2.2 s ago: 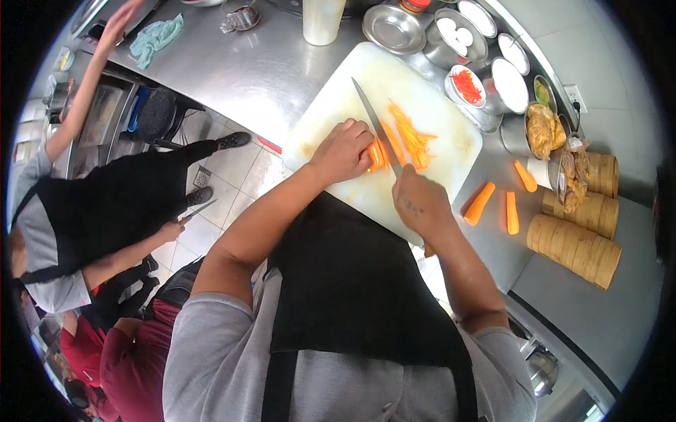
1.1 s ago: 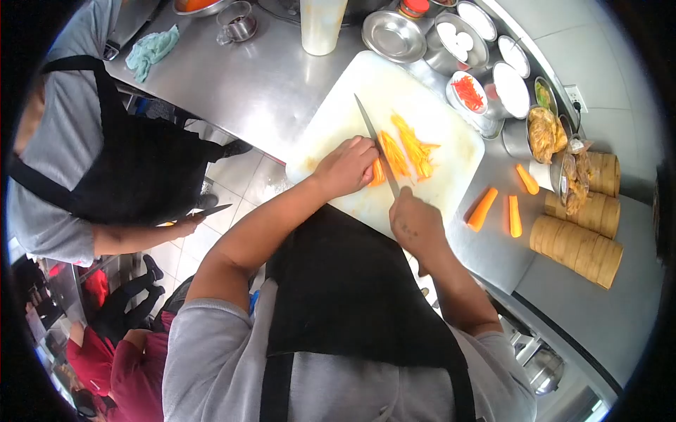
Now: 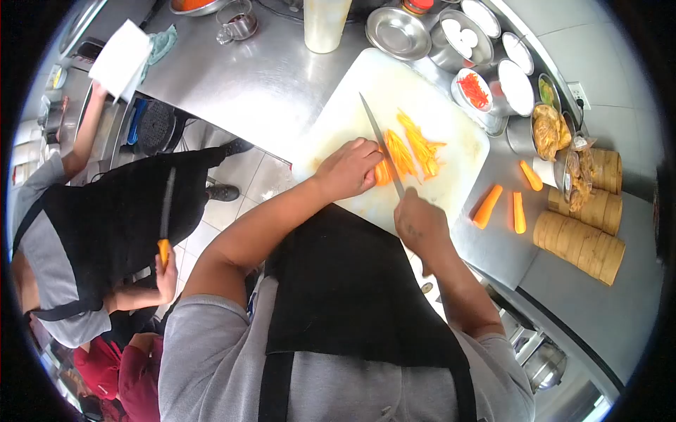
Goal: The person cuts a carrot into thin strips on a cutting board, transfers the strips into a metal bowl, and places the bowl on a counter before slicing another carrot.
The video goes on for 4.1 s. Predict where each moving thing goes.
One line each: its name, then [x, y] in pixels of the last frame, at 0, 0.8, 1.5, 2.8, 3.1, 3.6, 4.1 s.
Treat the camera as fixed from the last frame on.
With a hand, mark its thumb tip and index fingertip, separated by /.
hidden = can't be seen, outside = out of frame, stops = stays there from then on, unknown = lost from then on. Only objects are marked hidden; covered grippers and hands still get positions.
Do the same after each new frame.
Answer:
chef's knife with orange handle: [393, 174] [385, 161] [388, 185] [378, 157] [387, 189] [374, 161] [377, 172]
right hand: [402, 200]/[409, 203] [392, 185]/[399, 188] [394, 210]/[402, 214] [386, 185]/[395, 187] [393, 221]/[399, 219] [376, 193]/[383, 191] [377, 204]/[386, 201]

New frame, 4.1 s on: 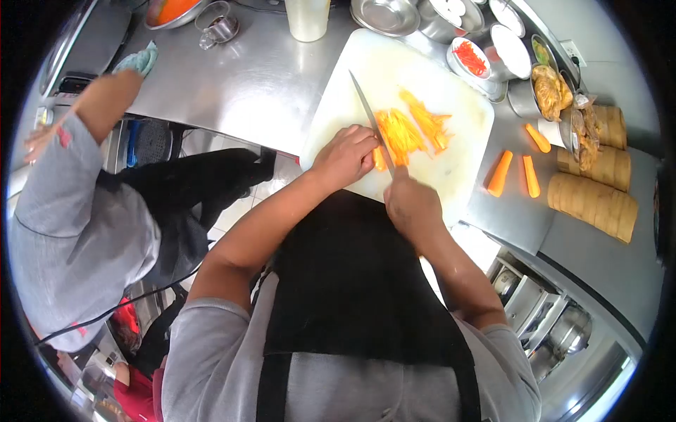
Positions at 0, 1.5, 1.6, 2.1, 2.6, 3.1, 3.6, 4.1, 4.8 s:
chef's knife with orange handle: [387, 152] [375, 145] [376, 142] [416, 150] [416, 157] [408, 175] [397, 160] [392, 163] [383, 150]
right hand: [392, 185]/[400, 180] [381, 182]/[390, 180] [384, 178]/[392, 175] [431, 170]/[436, 165] [427, 176]/[429, 173] [419, 201]/[426, 198] [409, 187]/[415, 186] [402, 193]/[410, 190] [391, 180]/[398, 179]

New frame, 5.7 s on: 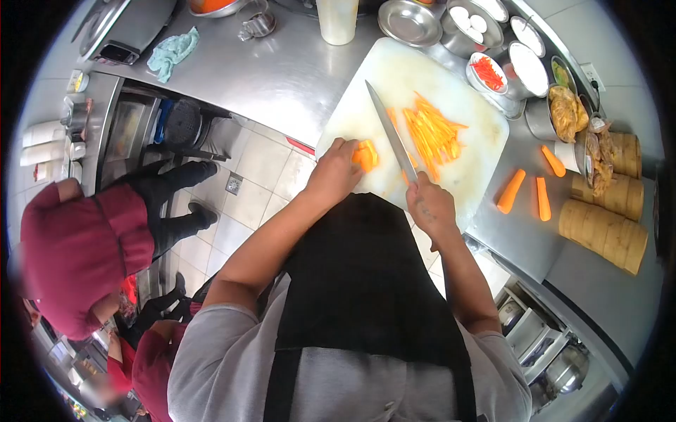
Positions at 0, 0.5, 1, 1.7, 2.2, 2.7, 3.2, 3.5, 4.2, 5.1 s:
chef's knife with orange handle: [404, 159] [403, 161] [404, 161] [405, 158] [403, 158] [397, 156] [390, 149] [392, 153] [385, 141] [384, 146]
stack of carrot slices: [365, 155] [368, 153] [376, 149] [386, 153] [389, 152] [389, 153] [386, 153] stops
left hand: [360, 168]/[356, 142] [355, 156]/[356, 147] [376, 158]/[370, 132] [382, 161]/[384, 138] [379, 148]/[379, 144] [380, 143]/[378, 140] [379, 145]/[376, 143] [377, 145]/[375, 143] [377, 145]/[374, 144] [373, 148]/[372, 147]
right hand: [412, 184]/[419, 182] [411, 184]/[417, 182] [413, 184]/[419, 182] [414, 180]/[419, 178] [416, 179]/[422, 179] [408, 182]/[415, 182] [397, 178]/[404, 178] [400, 186]/[407, 185] [392, 166]/[400, 165] [391, 173]/[398, 173]

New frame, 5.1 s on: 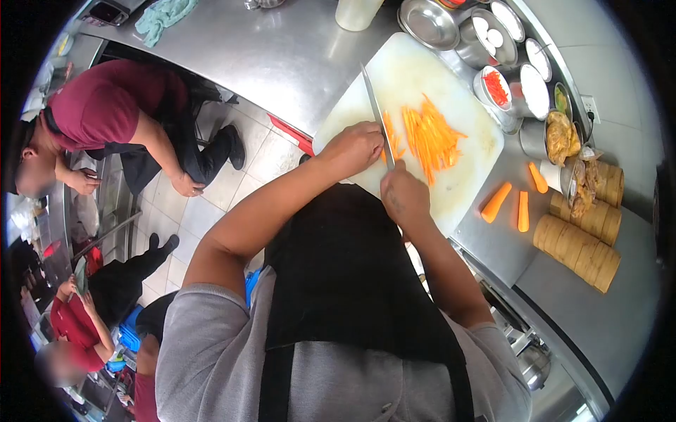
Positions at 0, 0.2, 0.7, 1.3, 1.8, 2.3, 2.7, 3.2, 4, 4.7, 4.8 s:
chef's knife with orange handle: [387, 146] [390, 144] [390, 145] [390, 151] [421, 162] [481, 199] [511, 265] [547, 241] [550, 222] [546, 165] [546, 165]
left hand: [377, 147]/[376, 145] [376, 146]/[377, 144] [375, 146]/[378, 144] [375, 145]/[375, 142] [381, 144]/[382, 143] [460, 223]/[475, 185] [442, 198]/[452, 158] [406, 155]/[384, 117] [405, 155]/[406, 141] [412, 162]/[425, 144] [406, 167]/[420, 146]
right hand: [391, 174]/[397, 175] [396, 163]/[402, 166] [396, 168]/[402, 168] [392, 177]/[400, 178] [411, 169]/[417, 164] [462, 203]/[473, 193] [491, 232]/[494, 225] [509, 229]/[511, 217] [510, 230]/[516, 221] [448, 68]/[450, 54] [429, 47]/[428, 35]

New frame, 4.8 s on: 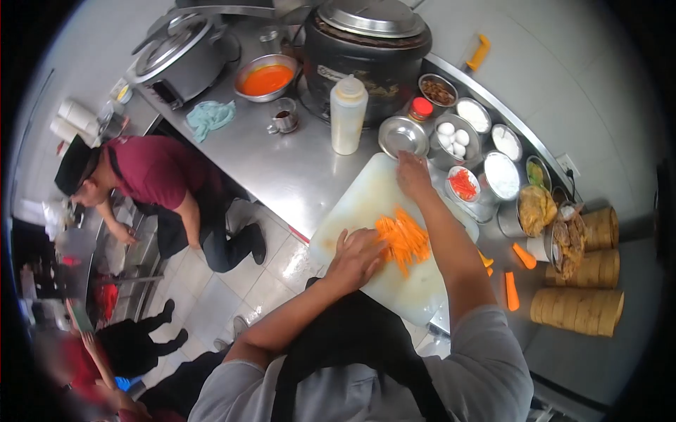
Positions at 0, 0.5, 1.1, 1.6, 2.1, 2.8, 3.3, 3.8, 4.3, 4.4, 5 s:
small shallow steel bowl: [404, 138] [409, 122] [348, 299] outside outside outside outside outside outside stops
left hand: [374, 261]/[383, 244] [330, 317]/[329, 314] [325, 408]/[328, 402] outside outside outside outside outside outside outside outside
right hand: [399, 163]/[399, 152] [416, 120]/[414, 119] [371, 338]/[365, 331] outside outside outside outside outside outside outside outside

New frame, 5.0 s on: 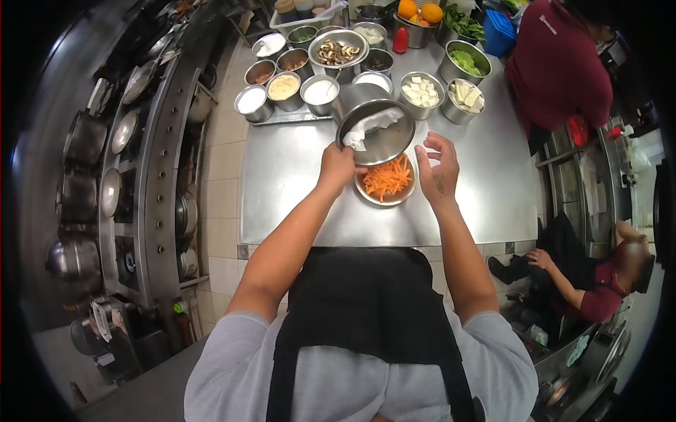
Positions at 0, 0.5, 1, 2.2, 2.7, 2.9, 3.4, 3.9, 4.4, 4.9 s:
small shallow steel bowl: [386, 178] [386, 178] [386, 178] [477, 50] [442, 47] stops
tall steel canister with paper liner: [373, 124] [379, 127] [311, 141] [310, 176] [310, 176] [310, 176] [310, 176] [310, 176] [310, 176] hidden
batch of carrot matchsticks: [387, 178] [387, 178] [387, 178] [477, 50] [443, 49] stops
steel canister of chopped green vegetable: [465, 63] [465, 63] [465, 63] [465, 63] [440, 66] [435, 67] [423, 70] hidden hidden hidden
red bell pepper piece: [400, 40] [400, 40] [400, 40] [400, 40] [400, 40] [400, 40] [398, 45] [395, 22] [450, 139] outside
left hand: [350, 144]/[352, 141] [353, 151]/[360, 146] [289, 158]/[303, 164] [255, 241]/[260, 246] [268, 245]/[270, 251] [273, 242]/[273, 248] [271, 250]/[270, 253] [253, 235]/[252, 234] [310, 155]/[316, 151] [467, 265]/[466, 263]
right hand: [418, 145]/[428, 135] [382, 130]/[373, 115] [414, 154]/[419, 145] [492, 58]/[491, 62] [459, 49]/[459, 53] [455, 48]/[460, 46] [400, 30]/[400, 29] [400, 22]/[403, 16] [484, 161]/[473, 152] outside

